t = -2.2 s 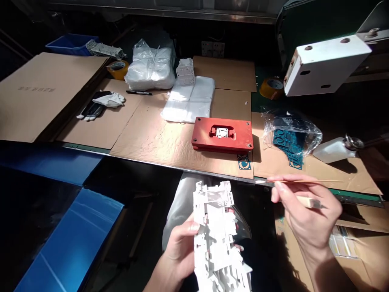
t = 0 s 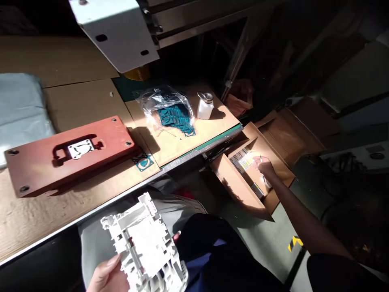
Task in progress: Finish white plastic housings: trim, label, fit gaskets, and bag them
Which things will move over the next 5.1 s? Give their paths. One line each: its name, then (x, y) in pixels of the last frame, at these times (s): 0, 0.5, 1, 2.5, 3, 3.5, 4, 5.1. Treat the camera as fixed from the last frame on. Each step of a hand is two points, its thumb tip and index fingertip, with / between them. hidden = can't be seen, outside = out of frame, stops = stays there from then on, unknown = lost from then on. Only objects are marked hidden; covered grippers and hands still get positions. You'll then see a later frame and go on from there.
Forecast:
white plastic housing: hidden (147, 248) (145, 268) outside outside outside outside outside
cream utility knife: (266, 180) (260, 190) (212, 211) (158, 272) (175, 283) (180, 273) (169, 278) (147, 160)
grey insert with yellow stripes: hidden (269, 178) (186, 213) outside outside outside outside outside
right hand: (248, 158)/(250, 156) (259, 170)/(262, 167) (192, 211)/(192, 200) outside outside/(148, 289) outside/(158, 285) outside/(147, 281) (139, 169)/(143, 169)

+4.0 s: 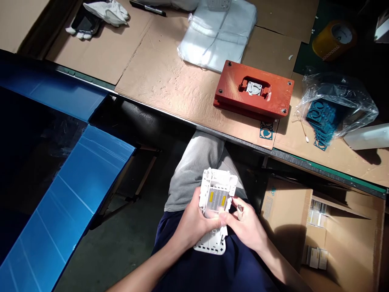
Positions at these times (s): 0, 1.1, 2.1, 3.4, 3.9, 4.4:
white plastic housing: (215, 209) (207, 177) (208, 170) (212, 173) (208, 155) (332, 47)
cream utility knife: (238, 212) (278, 128) (252, 183) (248, 180) (279, 173) outside
grey insert with yellow stripes: (217, 200) (202, 163) hidden hidden (217, 151) (308, 61)
teal gasket: (266, 131) (263, 128) (214, 174) (214, 171) (186, 149) hidden
left hand: (228, 221)/(214, 191) (215, 170)/(206, 155) (212, 171)/(201, 172) (216, 175)/(206, 177) (217, 163)/(204, 152) (253, 143)/(245, 129)
right hand: (222, 209)/(218, 194) (266, 128)/(266, 130) (227, 174)/(237, 149) (226, 170)/(233, 150) (257, 165)/(262, 146) outside

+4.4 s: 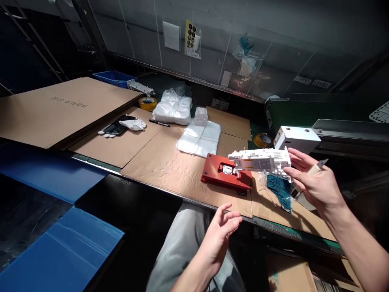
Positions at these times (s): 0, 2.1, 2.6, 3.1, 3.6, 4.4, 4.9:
white plastic housing: (261, 160) hidden hidden (184, 225) (193, 266) (223, 266) (234, 264)
cream utility knife: (311, 174) hidden hidden (219, 160) (245, 248) (267, 261) (276, 280)
grey insert with yellow stripes: (254, 164) hidden hidden (182, 221) (191, 248) hidden hidden
clear plastic bag: hidden (195, 139) (195, 140) (195, 144) (222, 216) (258, 234) (262, 238)
right hand: (283, 168)/(288, 149) (190, 150)/(192, 149) (193, 146)/(195, 144) (206, 168)/(210, 168) (235, 227)/(235, 233) (245, 266)/(236, 266) outside/(235, 286)

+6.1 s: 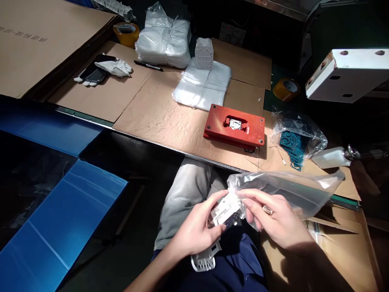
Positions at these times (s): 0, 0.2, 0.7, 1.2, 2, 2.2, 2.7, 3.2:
white plastic housing: (218, 223) (221, 226) (218, 225) (226, 234) (232, 209) (241, 220) (247, 216) (224, 214)
cream utility knife: (267, 211) (285, 193) (287, 189) (282, 197) (259, 256) (280, 241) (273, 225) (273, 237)
grey insert with yellow stripes: (231, 222) (233, 225) (225, 225) (231, 233) hidden hidden hidden hidden
clear plastic bag: (286, 191) (268, 184) (265, 204) (263, 196) (246, 192) (241, 198) (244, 202) (230, 222)
left hand: (225, 228)/(228, 193) (223, 236)/(224, 188) (224, 234)/(225, 180) (233, 238)/(240, 202) (218, 186)/(226, 199) (222, 197)/(221, 214) (254, 235)/(245, 241) (222, 196)/(234, 202)
right hand: (246, 202)/(235, 197) (259, 184)/(250, 183) (264, 186)/(252, 185) (261, 194)/(246, 193) (236, 254)/(235, 236) (256, 229)/(256, 229) (251, 218)/(252, 212) (249, 235)/(243, 229)

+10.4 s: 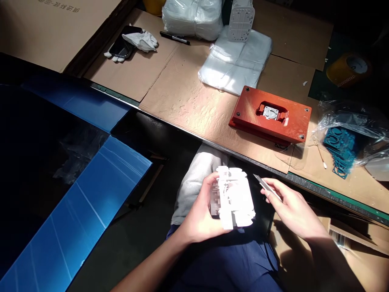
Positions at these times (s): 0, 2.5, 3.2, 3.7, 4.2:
cream utility knife: (268, 189) (267, 199) (263, 183) (250, 187) (246, 190)
white plastic housing: (233, 198) hidden (205, 184) (223, 195) (228, 198)
right hand: (265, 189)/(258, 184) (251, 200)/(244, 200) (258, 185)/(251, 179) (241, 240)/(222, 224) (242, 261)/(224, 229)

